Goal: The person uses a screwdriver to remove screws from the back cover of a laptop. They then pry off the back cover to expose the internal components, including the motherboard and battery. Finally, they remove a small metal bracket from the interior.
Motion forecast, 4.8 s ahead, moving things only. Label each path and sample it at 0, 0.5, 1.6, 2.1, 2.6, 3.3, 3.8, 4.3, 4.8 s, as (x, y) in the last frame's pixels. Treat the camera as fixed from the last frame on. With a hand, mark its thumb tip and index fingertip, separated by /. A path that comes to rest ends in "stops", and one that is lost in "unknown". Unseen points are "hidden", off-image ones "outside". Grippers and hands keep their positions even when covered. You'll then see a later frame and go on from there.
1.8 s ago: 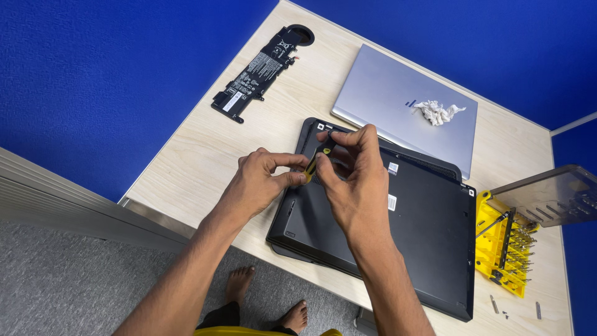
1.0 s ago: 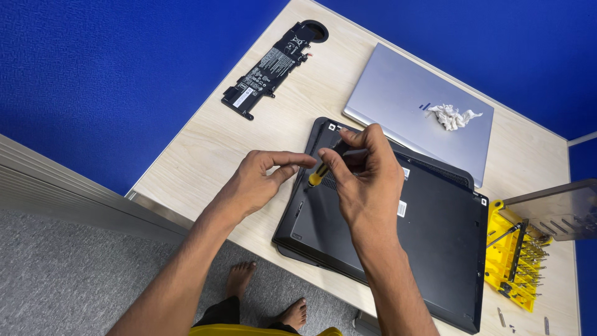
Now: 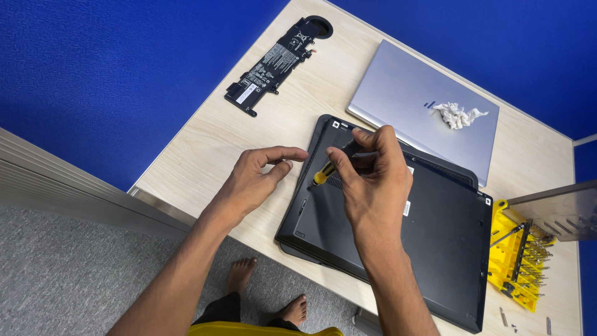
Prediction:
yellow and black screwdriver: (336, 163) (335, 159) (329, 157) (324, 153) (333, 154) (328, 154) (337, 154) (353, 160) (346, 162)
left hand: (289, 165)/(307, 160) (289, 168)/(306, 162) (317, 182)/(316, 168) (316, 177)/(319, 169) (322, 177)/(324, 160) (322, 185)/(319, 169) (304, 187)/(314, 174) (300, 171)/(312, 161) (298, 171)/(311, 161)
right hand: (331, 149)/(359, 153) (339, 156)/(348, 144) (334, 149)/(349, 145) (330, 152)/(338, 138) (336, 146)/(353, 137) (330, 150)/(348, 141) (341, 153)/(359, 127) (350, 149)/(371, 133) (342, 158)/(364, 137)

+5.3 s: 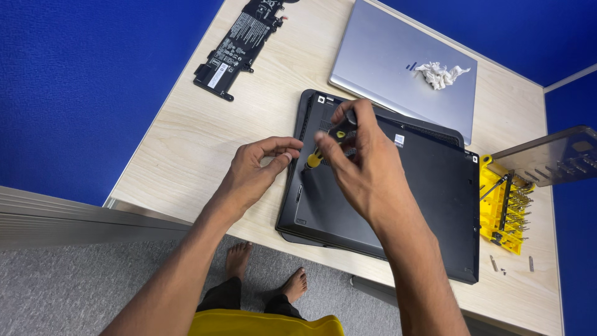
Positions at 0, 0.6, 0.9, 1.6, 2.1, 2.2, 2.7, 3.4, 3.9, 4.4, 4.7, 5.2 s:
yellow and black screwdriver: (328, 145) (326, 147) (335, 146) (329, 145) (335, 147) (341, 146) (332, 145) (329, 140) (327, 146) (323, 145) (325, 144) (324, 136)
left hand: (290, 158)/(302, 149) (289, 159)/(302, 152) (287, 156)/(301, 150) (286, 156)/(300, 149) (285, 152)/(298, 147) (283, 152)/(296, 147) (283, 153)/(299, 148) (301, 166)/(311, 159) (296, 156)/(308, 147) (303, 167)/(309, 160) (303, 171)/(307, 162) (311, 174)/(306, 159)
right hand: (323, 138)/(341, 128) (323, 139)/(336, 130) (341, 139)/(341, 124) (331, 141)/(341, 113) (349, 152)/(355, 114) (355, 151)/(364, 112) (343, 150)/(349, 107) (342, 145)/(335, 110) (331, 139)/(327, 109) (317, 136)/(322, 106) (324, 138)/(326, 113) (318, 140)/(331, 112)

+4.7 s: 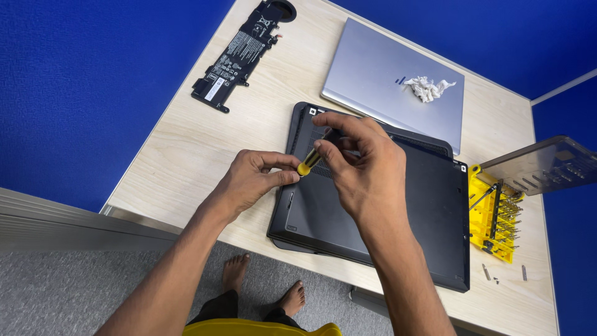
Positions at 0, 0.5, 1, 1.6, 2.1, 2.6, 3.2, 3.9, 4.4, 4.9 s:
left hand: (296, 179)/(300, 171) (304, 182)/(298, 168) (293, 172)/(303, 166) (293, 180)/(297, 170) (295, 183)/(295, 167) (302, 186)/(296, 175) (292, 179)/(296, 171) (298, 183)/(296, 171) (273, 174)/(281, 166) (279, 163)/(292, 157)
right hand: (314, 146)/(315, 123) (308, 149)/(321, 122) (321, 148)/(322, 113) (313, 145)/(315, 123) (314, 146)/(320, 115) (310, 148)/(322, 131) (311, 130)/(304, 125) (316, 142)/(316, 121) (328, 138)/(335, 112) (323, 144)/(328, 115)

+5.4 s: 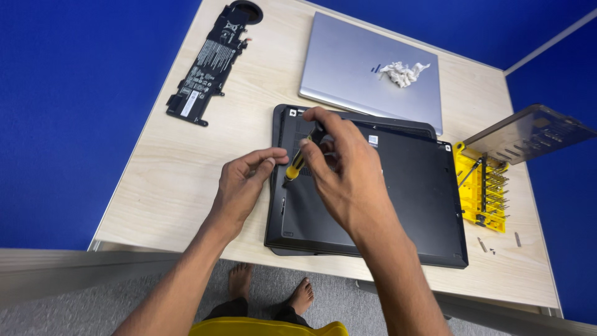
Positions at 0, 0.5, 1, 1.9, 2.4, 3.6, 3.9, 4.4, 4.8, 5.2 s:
left hand: (273, 160)/(287, 155) (288, 187)/(293, 171) (298, 178)/(292, 163) (293, 177)/(300, 170) (290, 186)/(295, 180) (295, 191)/(294, 177) (303, 193)/(294, 181) (290, 187)/(296, 175) (293, 184)/(293, 178) (292, 184)/(289, 173)
right hand: (305, 146)/(310, 121) (298, 151)/(287, 124) (310, 139)/(302, 107) (302, 148)/(302, 128) (309, 153)/(304, 131) (299, 160)/(301, 143) (296, 161)/(309, 144) (300, 159)/(299, 139) (293, 148)/(300, 128) (286, 150)/(279, 124)

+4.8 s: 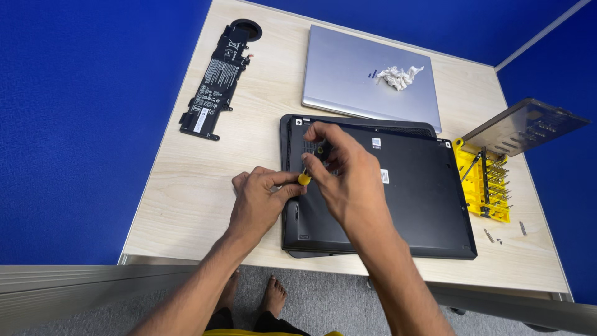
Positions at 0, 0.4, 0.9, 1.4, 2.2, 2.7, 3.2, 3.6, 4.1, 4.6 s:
yellow and black screwdriver: (312, 163) (305, 160) (318, 159) (327, 159) (364, 195) (506, 218) (529, 248) (506, 227) (514, 229) (514, 229)
left hand: (304, 191)/(302, 185) (303, 191)/(298, 181) (307, 198)/(298, 187) (289, 202)/(300, 185) (297, 188)/(286, 160) (323, 187)/(280, 162) (325, 181)/(282, 161) (321, 157)/(279, 141) (320, 139)/(283, 141) (317, 123)/(281, 127)
right hand: (304, 158)/(310, 137) (298, 160)/(290, 135) (313, 156)/(312, 126) (328, 159)/(325, 130) (360, 161)/(370, 140) (511, 217)/(522, 227) (487, 235)/(494, 239) (474, 232)/(474, 231) (448, 187)/(447, 197) (452, 180)/(453, 191)

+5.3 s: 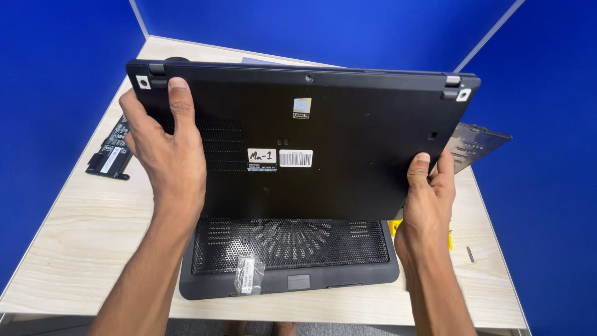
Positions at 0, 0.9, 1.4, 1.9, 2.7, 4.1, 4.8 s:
left hand: (182, 84)/(154, 89) (165, 83)/(135, 74) (159, 93)/(121, 82) (153, 92)/(108, 79) (150, 86)/(109, 75) (161, 83)/(128, 69) (161, 84)/(128, 70)
right hand: (421, 150)/(420, 137) (440, 144)/(476, 125) (453, 127)/(472, 129) (458, 126)/(467, 130) (460, 128)/(457, 126) (469, 131)/(463, 126) (478, 131)/(465, 125)

